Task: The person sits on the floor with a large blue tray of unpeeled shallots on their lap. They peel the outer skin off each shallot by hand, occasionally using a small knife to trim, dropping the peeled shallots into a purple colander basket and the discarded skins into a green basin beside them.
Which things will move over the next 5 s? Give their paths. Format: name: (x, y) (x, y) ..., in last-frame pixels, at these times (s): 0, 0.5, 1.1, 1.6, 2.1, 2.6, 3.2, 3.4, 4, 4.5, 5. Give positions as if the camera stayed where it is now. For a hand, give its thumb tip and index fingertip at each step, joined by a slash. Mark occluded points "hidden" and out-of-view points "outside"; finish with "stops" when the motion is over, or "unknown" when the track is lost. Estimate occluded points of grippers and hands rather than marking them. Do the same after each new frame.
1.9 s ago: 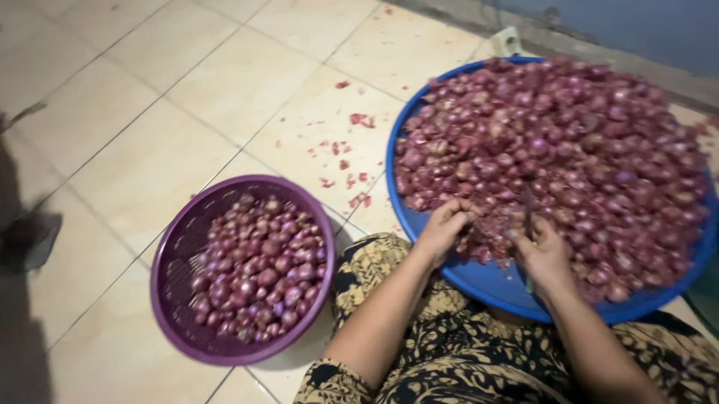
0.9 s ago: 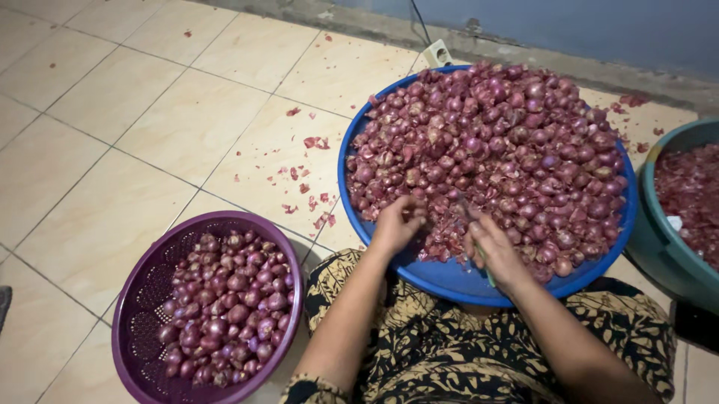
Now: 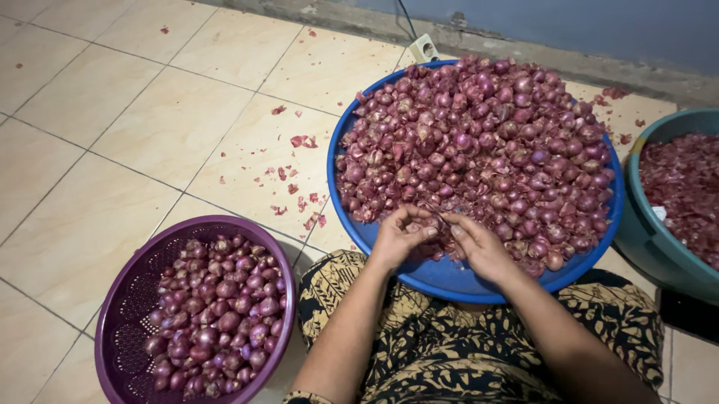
small green-handled knife: (446, 222) (450, 219) (447, 219) (440, 223) (456, 216) (449, 227) (447, 228) (449, 227) (455, 222) (460, 218) (441, 223)
purple shallot: (429, 227) (428, 222) (431, 220) (430, 224) (435, 224) (439, 229) (441, 232) (431, 228) (430, 212) (435, 219) (430, 222)
left hand: (432, 231)/(428, 216) (426, 228)/(423, 211) (422, 220)/(423, 209) (427, 226)/(420, 215) (435, 232)/(430, 219) (431, 227)/(429, 220) (438, 234)/(432, 226) (435, 230)/(433, 221) (429, 216)/(430, 201) (432, 224)/(428, 212) (430, 226)/(423, 217)
right hand: (453, 231)/(443, 216) (455, 229)/(446, 213) (456, 233)/(448, 212) (447, 240)/(445, 218) (459, 224)/(449, 212) (455, 232)/(446, 223) (452, 236)/(448, 226) (462, 214)/(461, 206) (445, 200)/(448, 191) (448, 216)/(447, 211) (450, 233)/(449, 216)

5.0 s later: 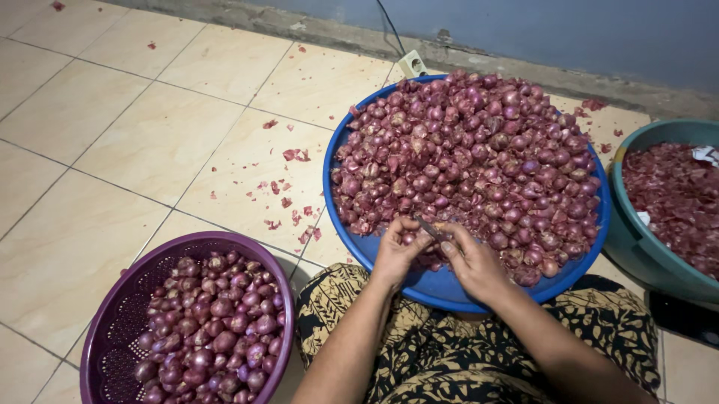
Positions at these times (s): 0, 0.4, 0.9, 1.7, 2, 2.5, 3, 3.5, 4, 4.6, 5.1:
small green-handled knife: (436, 235) (446, 229) (449, 234) (450, 235) (450, 239) (448, 241) (448, 236) (454, 226) (463, 226) (464, 221) (459, 228)
purple shallot: (425, 233) (436, 235) (432, 235) (431, 235) (434, 242) (436, 244) (432, 238) (409, 235) hidden hidden hidden
purple shallot: hidden hidden hidden hidden hidden hidden hidden hidden hidden (418, 207) (429, 242)
left hand: (425, 238)/(417, 229) (435, 244)/(430, 228) (435, 245)/(431, 224) (430, 244)/(426, 221) (439, 252)/(430, 229) (441, 255)/(432, 233) (431, 241)/(431, 228) (409, 231)/(415, 227) (336, 228)/(319, 206) (419, 207)/(415, 194) (426, 246)/(426, 231)
right hand: (445, 244)/(443, 227) (453, 232)/(443, 228) (457, 244)/(447, 231) (456, 243)/(445, 228) (459, 254)/(447, 233) (460, 250)/(448, 233) (460, 241)/(447, 229) (465, 234)/(455, 220) (461, 236)/(454, 229) (449, 236)/(453, 214) (446, 245)/(439, 234)

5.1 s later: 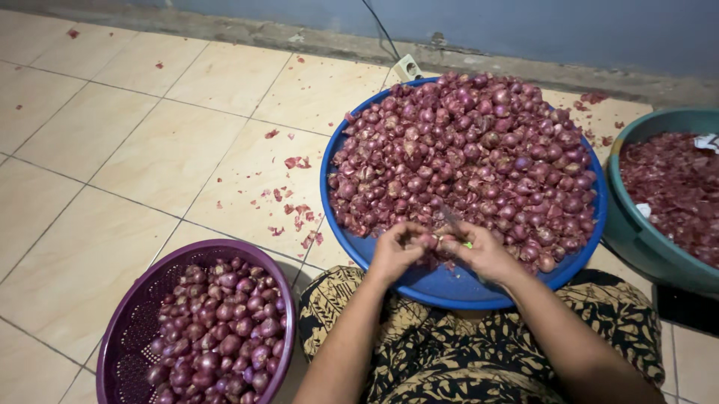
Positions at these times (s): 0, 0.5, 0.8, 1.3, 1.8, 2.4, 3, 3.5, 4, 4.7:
small green-handled knife: (456, 227) (460, 219) (455, 233) (447, 240) (456, 230) (456, 230) (448, 235) (446, 238) (454, 227) (454, 235)
purple shallot: (427, 241) (439, 234) (439, 232) (435, 238) (434, 236) (433, 237) (431, 238) (430, 241) (432, 239) (434, 235)
right hand: (444, 243)/(437, 233) (445, 229)/(437, 219) (453, 245)/(450, 223) (452, 253)/(440, 234) (463, 240)/(453, 223) (465, 241)/(455, 226) (456, 246)/(444, 233) (452, 249)/(446, 226) (464, 237)/(454, 223) (459, 249)/(449, 227)

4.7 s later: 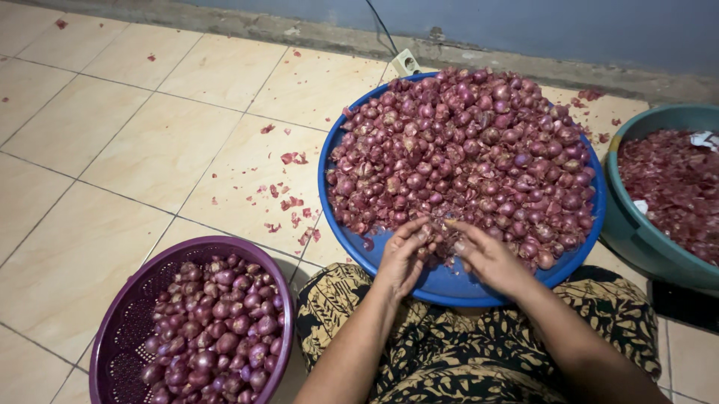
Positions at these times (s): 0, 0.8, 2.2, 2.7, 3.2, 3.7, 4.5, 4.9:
left hand: (425, 234)/(426, 220) (418, 233)/(420, 230) (434, 237)/(433, 224) (433, 241)/(429, 222) (433, 239)/(428, 229) (429, 238)/(429, 227) (438, 245)/(435, 226) (423, 238)/(424, 226)

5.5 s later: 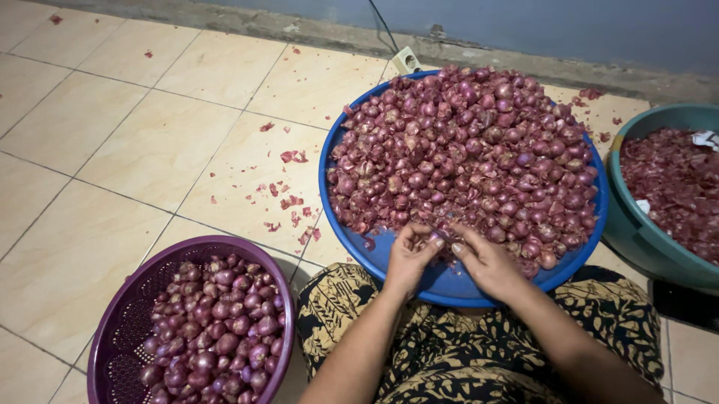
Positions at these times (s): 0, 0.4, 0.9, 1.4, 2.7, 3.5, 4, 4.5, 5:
small green-handled knife: (449, 236) (454, 235) (455, 234) (463, 234) (456, 220) (456, 235) (454, 236) (466, 217) (476, 224)
left hand: (438, 242)/(431, 232) (444, 247)/(437, 238) (429, 235)/(428, 228) (420, 233)/(428, 227) (432, 232)/(432, 224) (450, 250)/(446, 240) (446, 247)/(440, 236) (293, 262)/(282, 250) (423, 190)/(420, 172)
right hand: (455, 247)/(452, 222) (459, 247)/(457, 229) (456, 248)/(452, 227) (467, 236)/(457, 225) (449, 227)/(450, 213) (455, 238)/(450, 229) (462, 246)/(455, 235) (466, 229)/(461, 215) (468, 226)/(465, 215)

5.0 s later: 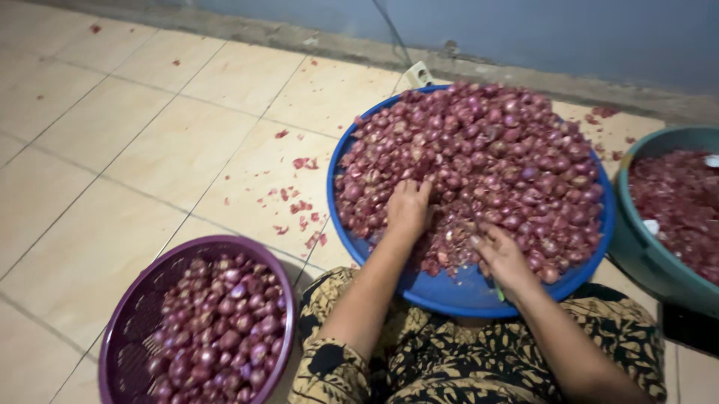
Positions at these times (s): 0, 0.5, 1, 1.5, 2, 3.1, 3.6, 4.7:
small green-handled knife: (482, 237) (460, 222) (443, 242) (441, 243) (455, 238) (448, 244) stops
purple shallot: hidden (434, 234) (430, 239) (431, 245) (444, 249) (438, 247) (435, 239) (435, 241)
left hand: (430, 201)/(427, 183) (439, 242)/(434, 225) (438, 246)/(427, 227) (433, 246)/(424, 234) (446, 257)/(441, 239) (433, 244)/(436, 238) (421, 232)/(427, 233) (427, 241)/(426, 235)
right hand: (474, 238)/(472, 227) (448, 234)/(445, 225) (453, 252)/(448, 231) (450, 253)/(450, 234) (454, 239)/(450, 237) (458, 255)/(448, 242) stops

